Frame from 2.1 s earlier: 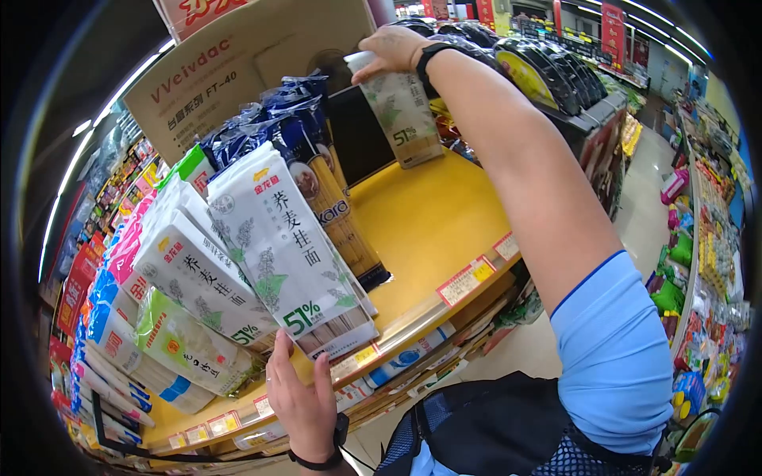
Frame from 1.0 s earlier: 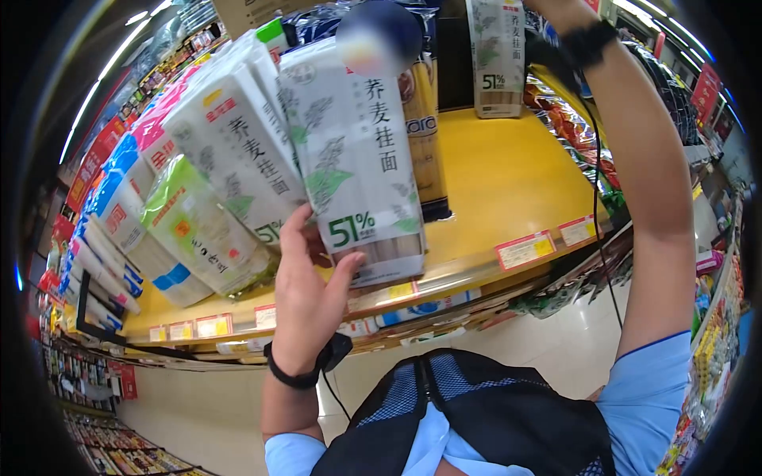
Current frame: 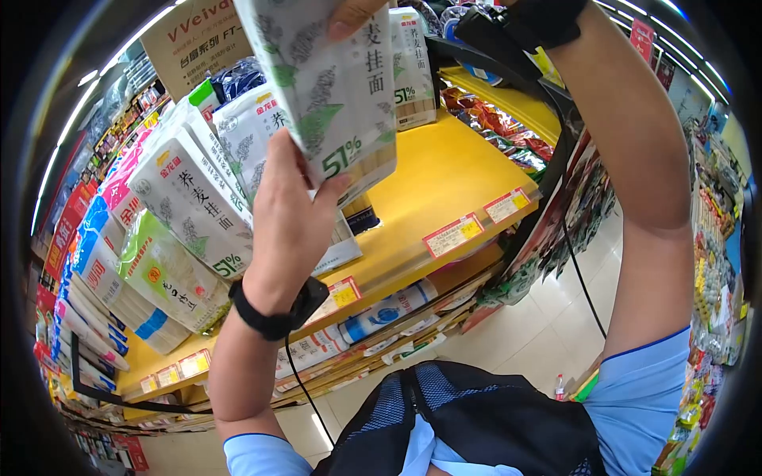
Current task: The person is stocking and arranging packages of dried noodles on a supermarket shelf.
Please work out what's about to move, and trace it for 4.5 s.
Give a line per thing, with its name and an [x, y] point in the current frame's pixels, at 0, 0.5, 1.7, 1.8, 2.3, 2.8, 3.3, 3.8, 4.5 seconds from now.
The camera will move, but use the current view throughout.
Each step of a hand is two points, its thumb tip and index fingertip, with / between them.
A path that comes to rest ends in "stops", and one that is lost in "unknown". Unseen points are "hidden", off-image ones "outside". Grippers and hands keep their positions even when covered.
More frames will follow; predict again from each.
white buckwheat noodle pack: [331, 83] [405, 56] [402, 66] [406, 66] [409, 62] [419, 61] [419, 61] [419, 61] hidden
white buckwheat noodle pack: [260, 149] [260, 149] [260, 149] [260, 149] [260, 149] [260, 149] [284, 189] [324, 86] [426, 68]
left hand: [336, 180]/[305, 131] [292, 257]/[246, 204] [429, 102]/[402, 101] [430, 101]/[404, 102] [431, 103]/[410, 100] [130, 159]/[124, 148] [239, 297]/[207, 246] [250, 143]/[217, 98] [427, 43]/[417, 35]
right hand: [342, 40]/outside [401, 19]/[399, 9] [533, 202]/[531, 174] [535, 209]/[530, 184] [496, 255]/[489, 224] [408, 238]/[398, 195] [282, 177]/[304, 148] [342, 70]/[351, 55] [573, 235]/[570, 211]

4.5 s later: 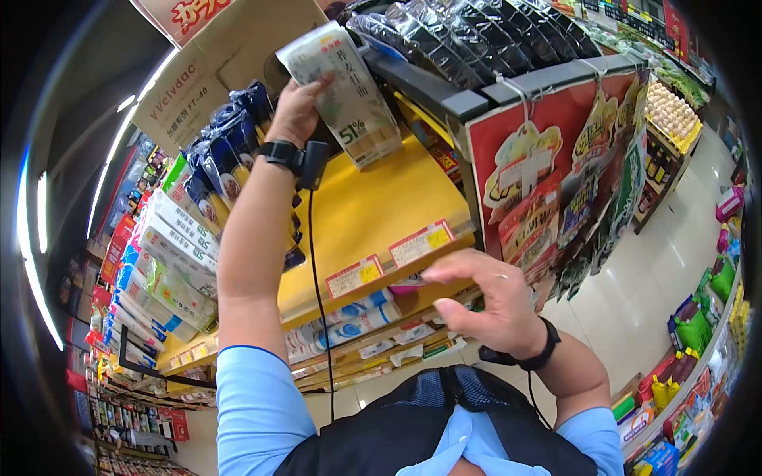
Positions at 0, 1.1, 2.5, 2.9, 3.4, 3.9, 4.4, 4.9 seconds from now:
white buckwheat noodle pack: [345, 95] [360, 85] [375, 87] [375, 87] hidden hidden hidden hidden
white buckwheat noodle pack: [179, 262] [179, 262] [170, 268] [276, 145] [356, 101] [350, 97] [343, 108] [343, 108]
left hand: [329, 73]/[326, 65] [378, 115]/[356, 114] [154, 260]/[143, 232] [244, 112]/[243, 99] [343, 82]/[321, 73] [377, 114]/[340, 100] [145, 202]/[140, 185] [161, 244]/[136, 228]
right hand: [443, 304]/[437, 274] [394, 364]/[391, 349] [150, 264]/[153, 240] [252, 267]/[255, 226] [477, 314]/[474, 306] [442, 328]/[441, 316] [337, 367]/[332, 354] [178, 249]/[187, 222]

